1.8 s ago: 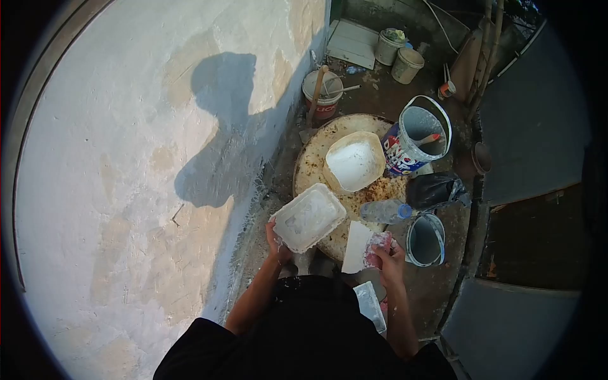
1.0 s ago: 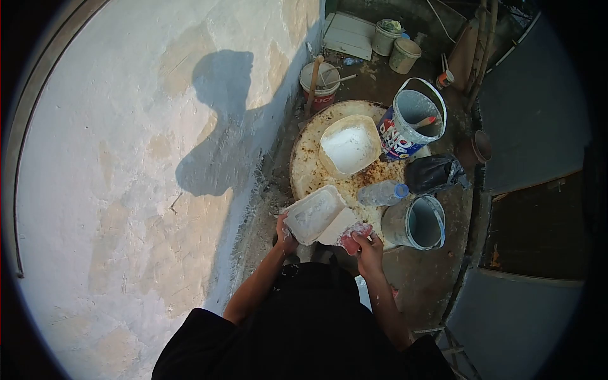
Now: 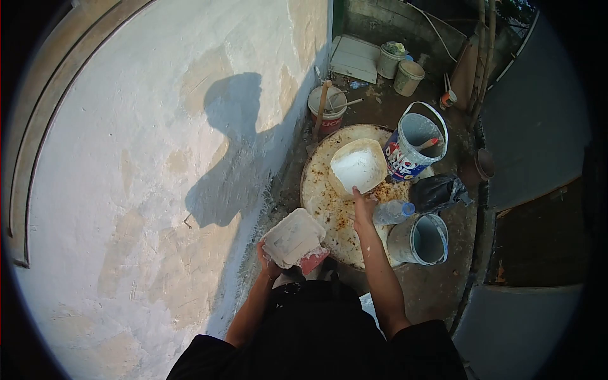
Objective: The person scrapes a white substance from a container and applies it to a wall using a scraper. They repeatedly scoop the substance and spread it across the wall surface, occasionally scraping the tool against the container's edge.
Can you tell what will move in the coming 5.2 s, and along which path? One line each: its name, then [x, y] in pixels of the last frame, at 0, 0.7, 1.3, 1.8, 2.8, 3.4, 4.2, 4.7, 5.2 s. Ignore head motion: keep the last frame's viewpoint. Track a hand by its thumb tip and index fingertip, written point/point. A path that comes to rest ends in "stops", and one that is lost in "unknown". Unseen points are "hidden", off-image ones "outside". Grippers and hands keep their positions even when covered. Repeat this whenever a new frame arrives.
rectangular plastic putty tray: [293, 237] [295, 236] [304, 229] [295, 235] [294, 224] [296, 224] [306, 221] [297, 229] [299, 232]
red plastic scraper: [310, 256] [311, 257] [326, 250] [329, 255] [330, 245] [334, 242] [330, 241] [313, 252] [314, 256]
yellowish plastic tub of white powder: [358, 167] [341, 170] [334, 188] [326, 214] [330, 208] [337, 203] [350, 176] [345, 175] [356, 180]
left hand: [262, 240]/[279, 230] [265, 236]/[281, 227] [282, 221]/[300, 215] [286, 217]/[304, 211] [287, 209]/[306, 203] [287, 208]/[307, 202] [282, 211]/[302, 205] [266, 227]/[284, 219] [268, 231]/[286, 222]
right hand: [354, 188]/[369, 195] [353, 186]/[352, 186] [342, 217]/[375, 182] [340, 218]/[360, 191] [342, 210]/[366, 185] [352, 210]/[372, 187] [348, 204]/[382, 178] [350, 188]/[354, 186] [355, 192]/[360, 196]

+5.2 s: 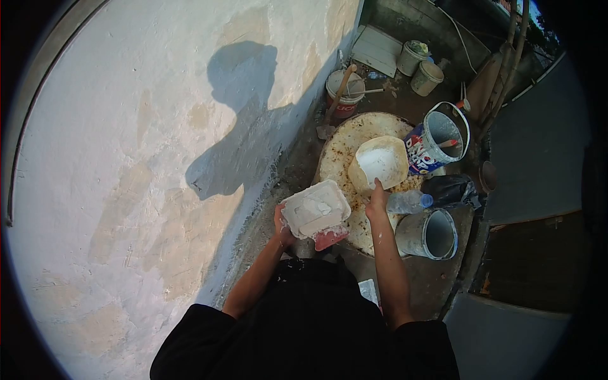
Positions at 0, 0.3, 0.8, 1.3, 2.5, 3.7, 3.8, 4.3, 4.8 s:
rectangular plastic putty tray: [315, 208] [319, 207] [330, 210] stops
red plastic scraper: [328, 235] [331, 233] [346, 223] [337, 223] [332, 210] [336, 222] [335, 219] [339, 221] [331, 220]
left hand: [284, 203]/[303, 196] [287, 202]/[305, 195] [301, 201]/[320, 198] stops
right hand: [375, 177]/[378, 182] [375, 197]/[378, 199] [357, 230]/[346, 224] [347, 229]/[335, 224] [344, 217]/[330, 211] [345, 227]/[333, 223] [347, 222]/[333, 219] [353, 223]/[339, 223] [345, 222]/[329, 220]

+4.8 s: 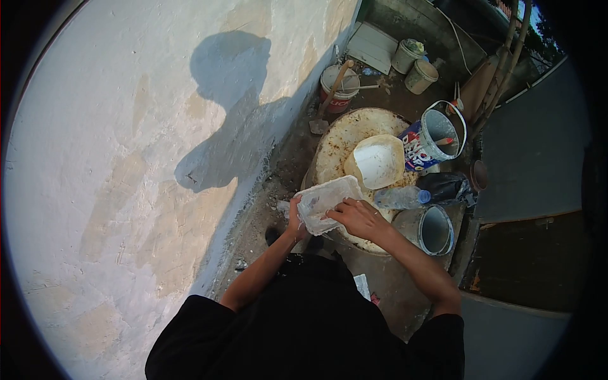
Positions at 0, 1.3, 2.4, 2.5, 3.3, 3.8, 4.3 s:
red plastic scraper: [331, 214] [339, 209] [335, 209] [336, 211] [341, 200] [332, 210] [331, 199]
right hand: [344, 217]/[329, 215] [353, 215]/[338, 210] [347, 220]/[335, 210] [349, 221]/[336, 211] [357, 208]/[338, 201] [342, 216]/[330, 212] [346, 204]/[329, 202]

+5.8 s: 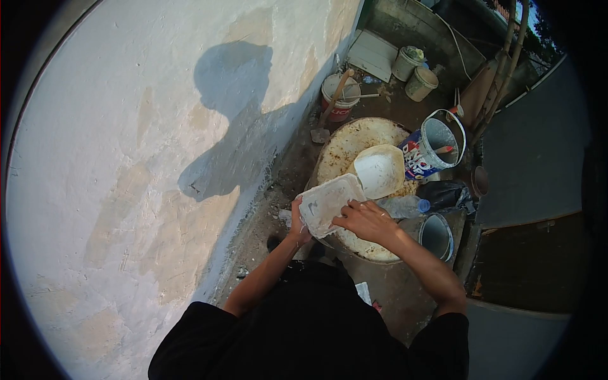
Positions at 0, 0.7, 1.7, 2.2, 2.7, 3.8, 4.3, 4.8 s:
rectangular plastic putty tray: [331, 203] [333, 207] [321, 208] [316, 212] [312, 216] [309, 217] [309, 214] [304, 210]
red plastic scraper: [339, 218] [336, 219] [333, 219] [328, 225] [326, 229] [314, 229] [309, 214] [309, 222]
left hand: [299, 196]/[322, 192] [301, 196]/[323, 192] [289, 202]/[311, 196] [283, 208]/[305, 201] [280, 216]/[300, 207] [275, 217]/[296, 207] [278, 211]/[298, 204] [271, 207]/[294, 200]
right hand: [352, 222]/[339, 220] [351, 224]/[336, 219] [342, 227]/[329, 223] [338, 232]/[326, 229] [337, 233]/[325, 230] [332, 230]/[317, 225] [327, 220]/[310, 217] [320, 224]/[307, 224]

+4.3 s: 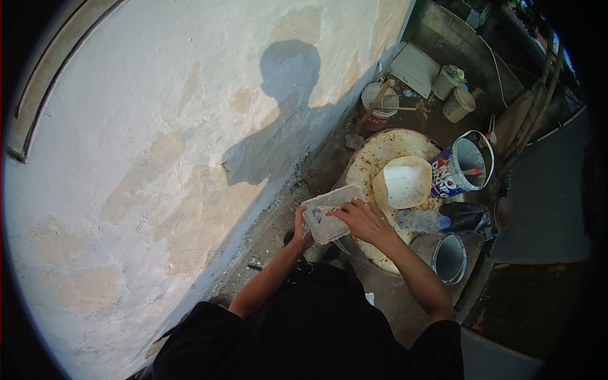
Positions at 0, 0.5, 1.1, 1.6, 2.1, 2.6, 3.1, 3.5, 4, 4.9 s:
rectangular plastic putty tray: [333, 212] [329, 207] [317, 207] [283, 202] [272, 206] hidden hidden hidden hidden hidden
red plastic scraper: [333, 211] [332, 218] [319, 205] [305, 182] [304, 174] [312, 155] [305, 155] [314, 158] [308, 152] [311, 153]
left hand: [303, 204]/[323, 200] [297, 199]/[320, 196] [291, 197]/[313, 194] [257, 193]/[279, 189] [244, 201]/[260, 197] unknown
right hand: [349, 219]/[333, 213] [342, 222]/[329, 220] [329, 205]/[319, 199] [314, 188]/[314, 179] [310, 180]/[312, 174] [311, 157]/[313, 158] [304, 156]/[304, 154] [314, 162]/[316, 159] [308, 153]/[308, 151] [313, 155]/[313, 152]

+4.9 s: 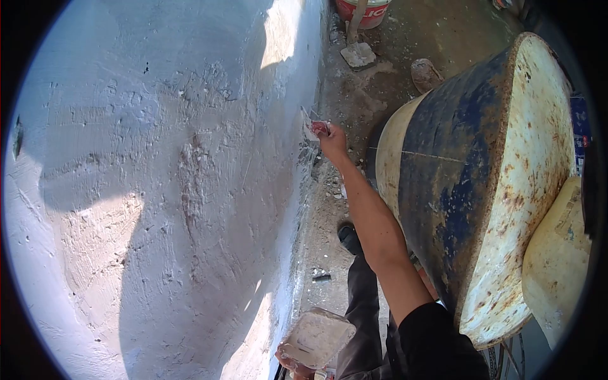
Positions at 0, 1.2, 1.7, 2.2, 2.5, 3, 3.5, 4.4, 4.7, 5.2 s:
rectangular plastic putty tray: hidden hidden hidden hidden [321, 351] [314, 333] [323, 325] [328, 342] [328, 342] [333, 329]
red plastic scraper: [313, 127] [310, 147] [303, 167] [293, 187] [287, 203] [327, 277] [369, 350] [380, 367] [370, 373] [357, 367]
right hand: [318, 130]/[315, 124] [314, 151]/[313, 145] [306, 173]/[300, 166] [300, 193]/[295, 184] [294, 213]/[287, 203] [345, 287]/[337, 278] [380, 371]/[371, 367] [393, 367]/[401, 349] [382, 367]/[387, 357] [362, 359]/[361, 349]

